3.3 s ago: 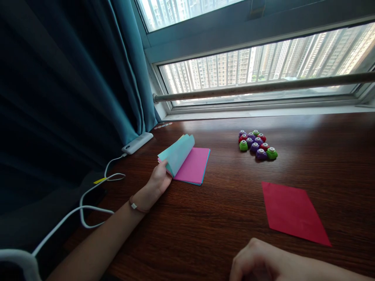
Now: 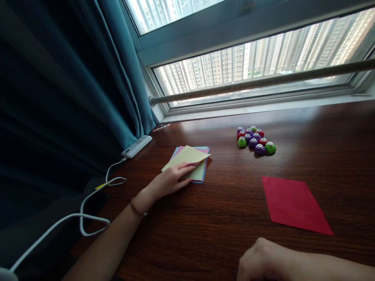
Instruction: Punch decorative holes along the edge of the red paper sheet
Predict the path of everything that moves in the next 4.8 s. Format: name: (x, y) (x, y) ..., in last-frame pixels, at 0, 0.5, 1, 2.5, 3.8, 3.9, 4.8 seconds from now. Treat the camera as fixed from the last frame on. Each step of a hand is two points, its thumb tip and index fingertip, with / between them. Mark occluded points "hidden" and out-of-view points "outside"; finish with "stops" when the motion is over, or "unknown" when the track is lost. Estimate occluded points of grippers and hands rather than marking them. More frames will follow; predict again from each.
left hand: (191, 179)/(199, 168) (193, 179)/(192, 173) (189, 170)/(188, 169) (183, 165)/(179, 166) (191, 171)/(191, 167) (190, 168)/(190, 167) (186, 165)/(183, 152)
right hand: outside outside outside outside (195, 168)/(197, 165) stops

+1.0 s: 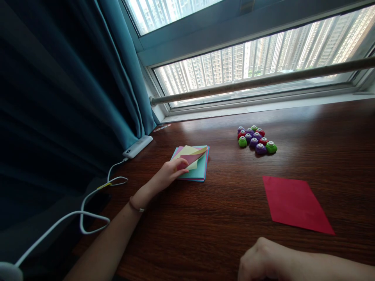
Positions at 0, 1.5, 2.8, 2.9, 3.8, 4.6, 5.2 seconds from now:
left hand: (189, 169)/(188, 168) (183, 164)/(179, 165) (191, 170)/(191, 166) (190, 167)/(190, 166) (186, 164)/(183, 151) (179, 159)/(170, 151) (188, 167)/(187, 168)
right hand: outside outside (195, 167)/(198, 164) (195, 167)/(198, 164) (194, 166)/(199, 164) (195, 168)/(204, 155) (197, 172)/(203, 155)

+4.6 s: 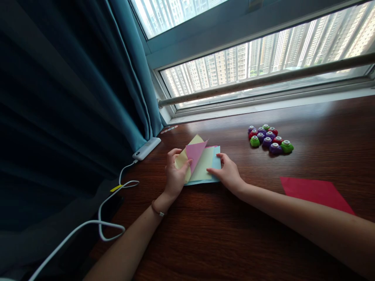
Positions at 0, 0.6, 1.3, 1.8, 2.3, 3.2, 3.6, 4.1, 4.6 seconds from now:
left hand: (192, 160)/(182, 152) (201, 168)/(200, 169) (195, 166)/(201, 165) (196, 167)/(198, 152) (200, 173)/(199, 154) (195, 170)/(197, 167) (198, 174)/(197, 176) (189, 164)/(186, 162) (183, 154)/(181, 153)
right hand: (208, 169)/(216, 155) (210, 173)/(215, 155) (212, 170)/(213, 157) (214, 167)/(216, 154) (217, 163)/(212, 161) (214, 175)/(214, 174) (209, 186)/(198, 171) (206, 213)/(199, 185) (220, 169)/(223, 159)

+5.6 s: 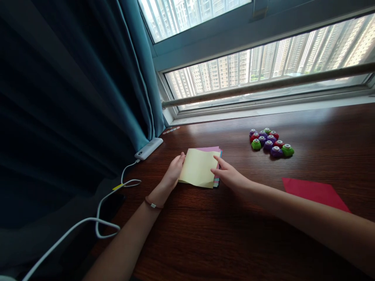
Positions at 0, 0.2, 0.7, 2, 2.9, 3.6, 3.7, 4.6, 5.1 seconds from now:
red paper sheet: (315, 195) (315, 195) (315, 195) (319, 200) (294, 168) (292, 171) (291, 171) (297, 185) (292, 188)
green craft punch: (288, 151) (288, 151) (288, 151) (314, 154) (325, 157) (323, 159) (323, 158) (311, 167) (312, 170)
left hand: (184, 152)/(189, 157) (187, 155)/(186, 152) (224, 182)/(227, 166) (314, 200)/(294, 172) (290, 160)/(284, 159) (289, 162)/(286, 162) (288, 162)/(285, 161) (292, 177)/(285, 178) (286, 176)/(267, 155)
right hand: (212, 169)/(211, 155) (213, 166)/(212, 153) (336, 189)/(309, 174) (319, 160)/(313, 148) (328, 163)/(325, 153) (327, 166)/(324, 154) (328, 166)/(323, 154) (316, 170)/(311, 161) (314, 175)/(308, 161)

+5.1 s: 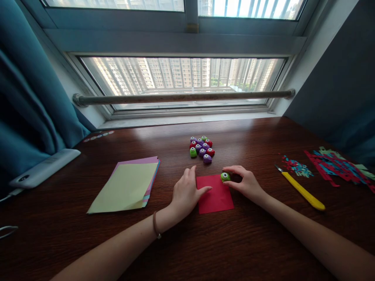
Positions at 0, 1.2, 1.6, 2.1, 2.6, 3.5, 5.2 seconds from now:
green craft punch: (226, 177) hidden (228, 180) (227, 181) (225, 181) (255, 143) (255, 143)
left hand: (208, 185)/(197, 167) (232, 190)/(234, 175) (231, 190)/(232, 175) (231, 190)/(233, 175) (214, 200)/(215, 178) unknown
right hand: (225, 182)/(223, 170) (227, 172)/(222, 161) (225, 172)/(223, 160) (226, 173)/(223, 164) (225, 189)/(224, 178) (257, 151)/(258, 145) (309, 146)/(311, 146)

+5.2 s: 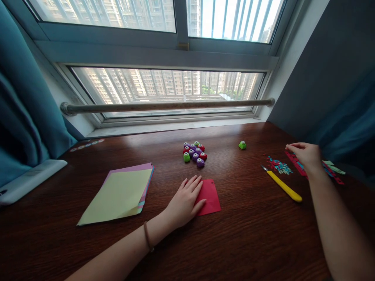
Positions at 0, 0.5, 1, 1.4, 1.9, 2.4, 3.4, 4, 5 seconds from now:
red paper sheet: (206, 197) (206, 197) (206, 197) (206, 197) (206, 197) (206, 197) (199, 197) (199, 194) (200, 192)
purple craft punch: (200, 163) (200, 163) (200, 163) (200, 163) (200, 163) (200, 165) (216, 160) (221, 178) (219, 182)
left hand: (205, 201)/(205, 183) (206, 198)/(204, 180) (160, 161)/(157, 159) (181, 173)/(180, 165) (198, 193)/(197, 176) (199, 194)/(198, 178) (196, 192)/(192, 185) (195, 186)/(192, 177) (196, 185)/(195, 182)

